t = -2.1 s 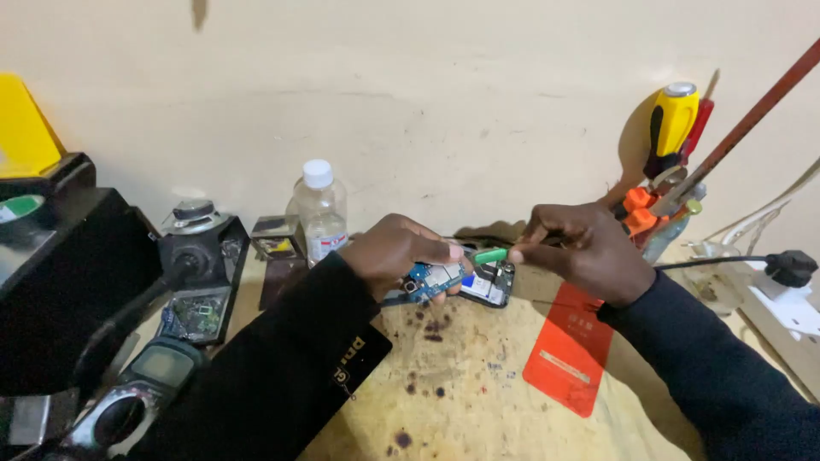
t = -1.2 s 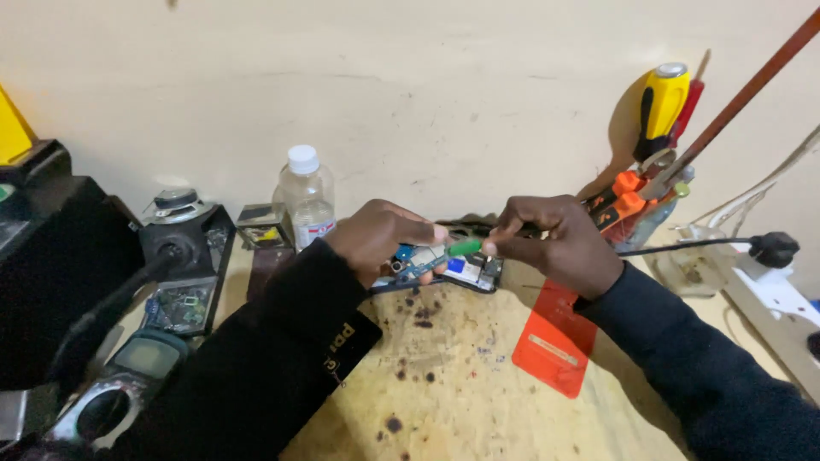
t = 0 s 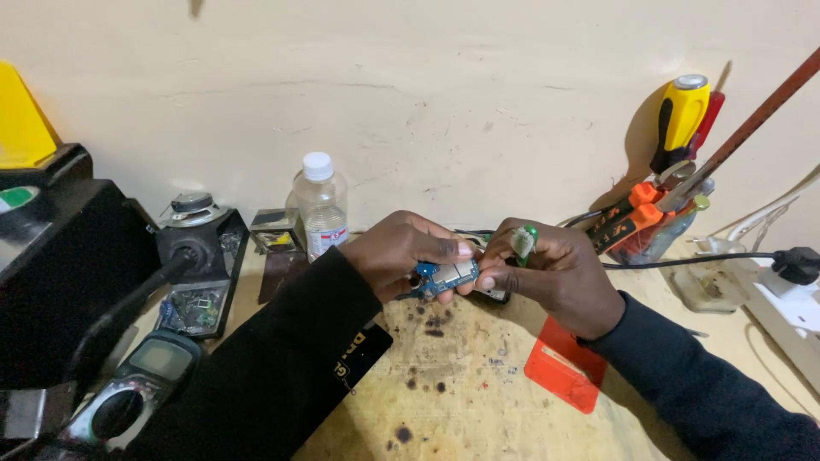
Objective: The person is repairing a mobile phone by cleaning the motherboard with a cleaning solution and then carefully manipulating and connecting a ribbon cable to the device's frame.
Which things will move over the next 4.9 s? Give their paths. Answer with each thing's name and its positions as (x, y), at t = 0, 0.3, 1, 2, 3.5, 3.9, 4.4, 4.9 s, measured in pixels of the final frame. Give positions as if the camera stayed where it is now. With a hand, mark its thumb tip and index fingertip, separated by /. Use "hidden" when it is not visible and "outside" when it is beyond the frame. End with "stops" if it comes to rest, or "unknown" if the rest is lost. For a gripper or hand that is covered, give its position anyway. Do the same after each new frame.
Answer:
blue phone motherboard: (447, 275) (448, 276) (451, 280) (464, 313) (449, 289) stops
green toothbrush: (524, 246) (525, 246) (520, 245) (503, 350) stops
clear plastic bottle with white cap: (322, 210) (322, 210) (322, 210) (322, 210) (522, 233) (520, 228) stops
left hand: (474, 253)/(484, 257) (477, 254)/(485, 259) (466, 247)/(478, 245) (477, 284)/(472, 286) (468, 260)/(481, 283) (469, 260)/(484, 280) stops
right hand: (477, 278)/(480, 269) (477, 279)/(484, 269) (477, 278)/(482, 268) (336, 240)/(355, 184) (527, 257)/(485, 222) (526, 242)/(481, 226) stops

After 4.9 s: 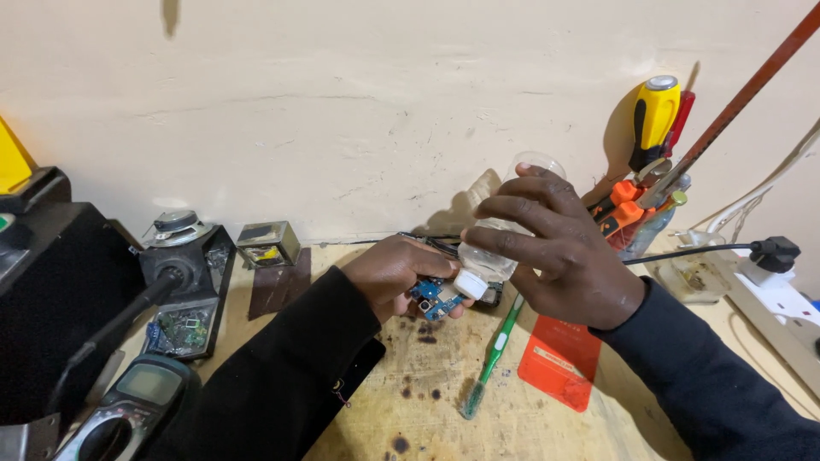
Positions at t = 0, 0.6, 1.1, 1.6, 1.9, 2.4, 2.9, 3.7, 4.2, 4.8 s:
blue phone motherboard: (436, 298) (435, 296) (451, 317) (448, 331) (421, 299) (419, 290) (434, 306) (436, 301) stops
green toothbrush: (495, 352) (495, 352) (495, 352) (495, 352) (495, 352) (495, 331) (489, 291) (494, 289) (506, 284) (497, 277)
clear plastic bottle with white cap: (506, 230) (506, 227) (425, 156) (319, 217) (312, 220) stops
left hand: (463, 264)/(472, 287) (457, 262)/(470, 285) (472, 288)/(488, 298) (467, 313)/(480, 305) (442, 274)/(450, 274) (442, 266)/(449, 268) (449, 273)/(457, 277) (462, 275)/(471, 278) (450, 268)/(457, 268) (460, 272)/(463, 273)
right hand: (511, 242)/(467, 236) (517, 238)/(473, 229) (421, 184)/(431, 118) (328, 231)/(332, 180) (478, 256)/(471, 252) (497, 322)/(488, 330) (484, 289)/(482, 289) (489, 291)/(490, 293) (502, 281)/(502, 284) (492, 278)/(498, 281)

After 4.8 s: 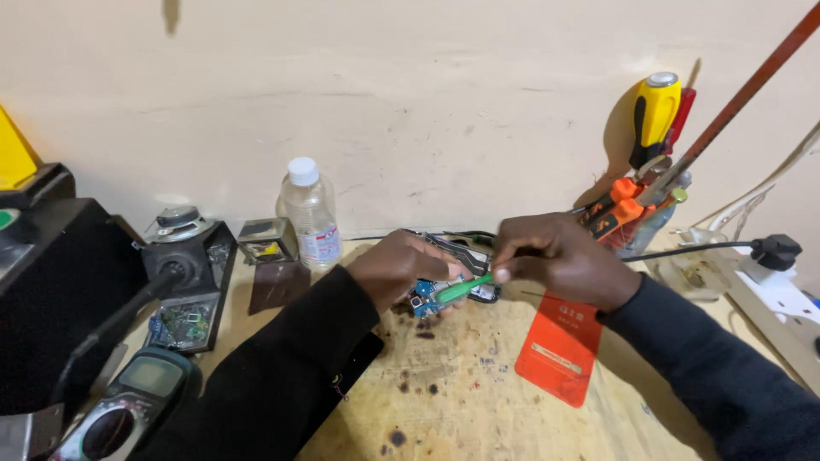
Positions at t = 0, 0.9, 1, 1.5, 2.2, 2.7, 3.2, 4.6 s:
blue phone motherboard: (434, 297) (438, 298) (438, 300) (438, 299) (443, 296) (445, 303) (444, 307) (381, 261)
green toothbrush: (495, 275) (492, 283) (492, 284) (496, 284) (534, 220) (528, 222) (527, 223) (544, 263)
left hand: (458, 270)/(462, 271) (455, 268)/(464, 272) (457, 271)/(464, 274) (458, 270)/(466, 273) (459, 267)/(470, 268) (467, 274)/(479, 274) (468, 278)/(482, 275) (398, 227)/(402, 230)
right hand: (489, 276)/(496, 279) (488, 281)/(492, 287) (486, 282)/(489, 288) (490, 284)/(495, 288) (532, 219)/(531, 223) (528, 223)/(526, 224) (527, 225)/(524, 225) (564, 267)/(561, 266)

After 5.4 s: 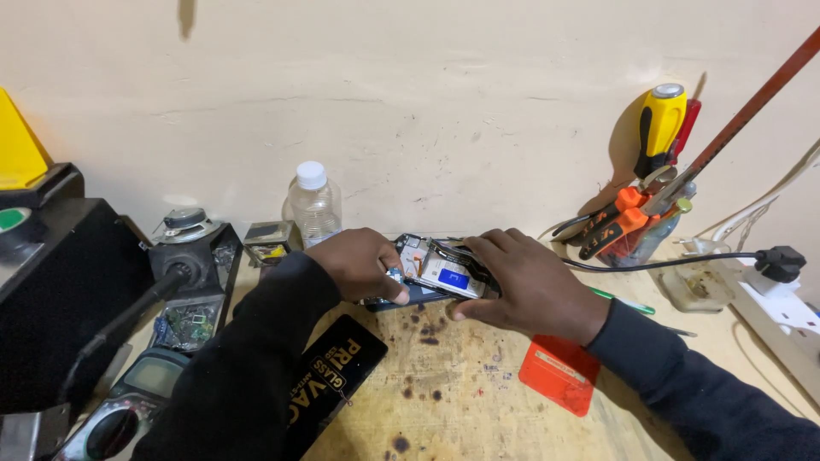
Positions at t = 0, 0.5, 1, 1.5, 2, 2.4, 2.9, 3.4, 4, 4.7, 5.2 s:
opened phone frame with battery: (442, 269) (452, 264) (463, 247) (461, 223) (453, 254) (476, 253) (475, 251) (470, 249) stops
left hand: (401, 294)/(396, 286) (396, 292)/(393, 277) (406, 275)/(406, 260) (510, 280)/(475, 211) (471, 282)/(485, 254) (469, 268)/(495, 245) (469, 264)/(494, 237) (463, 264)/(488, 234) stops
right hand: (456, 317)/(467, 243) (464, 300)/(475, 243) (483, 285)/(491, 230) (464, 289)/(506, 254) (491, 253)/(492, 219) (503, 270)/(494, 264) (498, 283)/(488, 259) (492, 288)/(487, 260) stops

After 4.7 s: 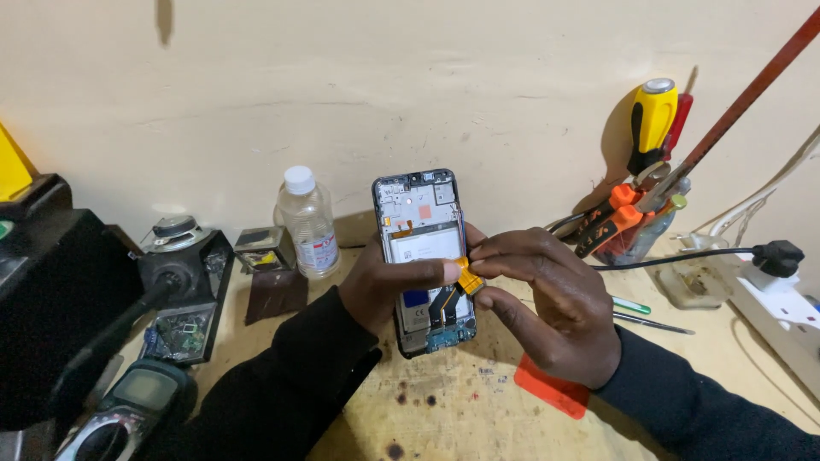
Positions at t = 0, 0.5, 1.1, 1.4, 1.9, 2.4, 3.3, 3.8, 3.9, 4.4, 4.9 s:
orange ribbon cable: (469, 278) (470, 278) (468, 276) (471, 261) hidden hidden hidden hidden hidden hidden hidden
left hand: (453, 272)/(476, 240) (452, 272)/(475, 236) (452, 269)/(476, 237) (454, 255)/(475, 234) (418, 191)/(459, 219) (431, 199)/(445, 237) (439, 200)/(436, 247) (437, 201)/(437, 246) (433, 200)/(441, 243) (435, 199)/(433, 249) (433, 200)/(446, 236)
right hand: (479, 293)/(478, 265) (480, 293)/(478, 266) (481, 292)/(480, 273) (495, 278)/(487, 260) (468, 306)/(465, 288) (450, 313)/(451, 298) stops

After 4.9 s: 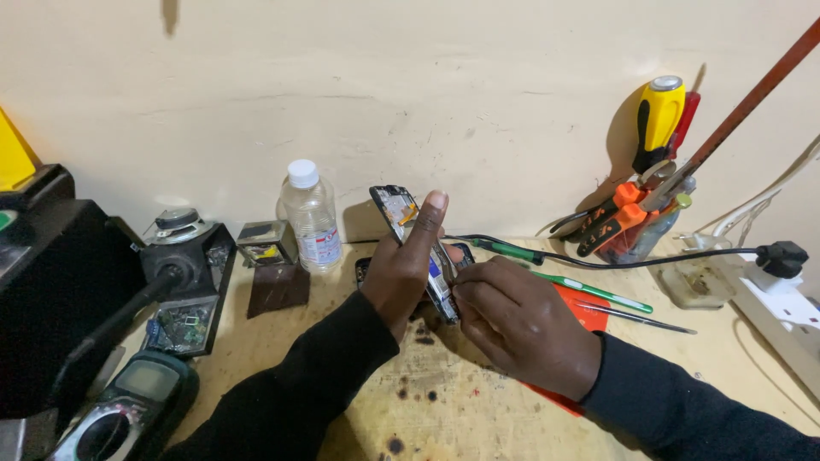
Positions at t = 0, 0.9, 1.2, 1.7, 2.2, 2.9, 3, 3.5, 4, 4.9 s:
opened phone frame with battery: (418, 254) (432, 252) (438, 253) (438, 252) (437, 253) (436, 250) (434, 251) (428, 251) (430, 252) (422, 252)
left hand: (438, 197)/(450, 233) (419, 185)/(466, 229) (415, 186)/(480, 224) (410, 183)/(484, 226) (408, 181)/(481, 229) (407, 183)/(484, 221) (407, 183)/(479, 220) (414, 188)/(476, 221) (411, 188)/(481, 224) (435, 201)/(458, 223)
right hand: (457, 308)/(455, 294) (497, 265)/(483, 259) (506, 252)/(492, 251) (506, 251)/(491, 251) (502, 255)/(492, 251) (501, 265)/(496, 252) (497, 268)/(491, 253) (473, 291)/(470, 278) (472, 298)/(470, 283) (460, 298)/(464, 293)

